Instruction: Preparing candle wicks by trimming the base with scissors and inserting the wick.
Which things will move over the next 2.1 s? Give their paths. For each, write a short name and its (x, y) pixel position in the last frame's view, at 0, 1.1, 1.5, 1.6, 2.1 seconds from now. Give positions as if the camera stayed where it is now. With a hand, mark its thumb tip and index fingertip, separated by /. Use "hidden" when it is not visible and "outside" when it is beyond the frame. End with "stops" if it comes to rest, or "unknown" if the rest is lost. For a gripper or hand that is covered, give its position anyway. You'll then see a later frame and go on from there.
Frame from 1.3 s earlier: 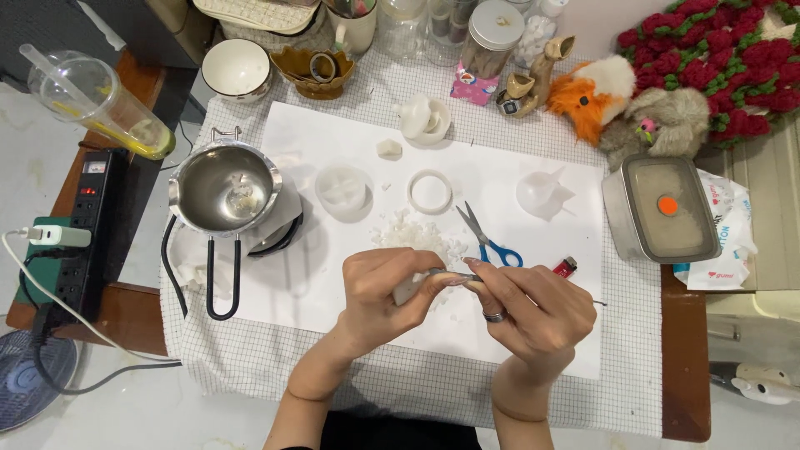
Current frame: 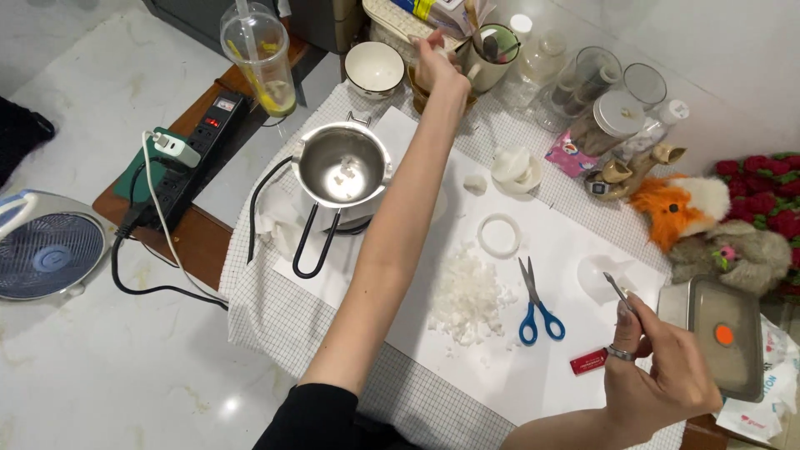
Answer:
white wax candle piece: hidden (544, 264) (546, 284) (543, 284) (539, 292)
slim metal tool: (624, 297) (632, 330) (606, 323) (599, 321) (577, 321)
left hand: (416, 38)/(438, 33) (561, 274)/(559, 243) (566, 313)/(583, 273) (559, 309)/(583, 257) (547, 317)/(574, 280)
right hand: (629, 298)/(635, 300) (636, 332)/(642, 328) (613, 326)/(620, 319) (609, 325)/(614, 317) (589, 322)/(591, 315)

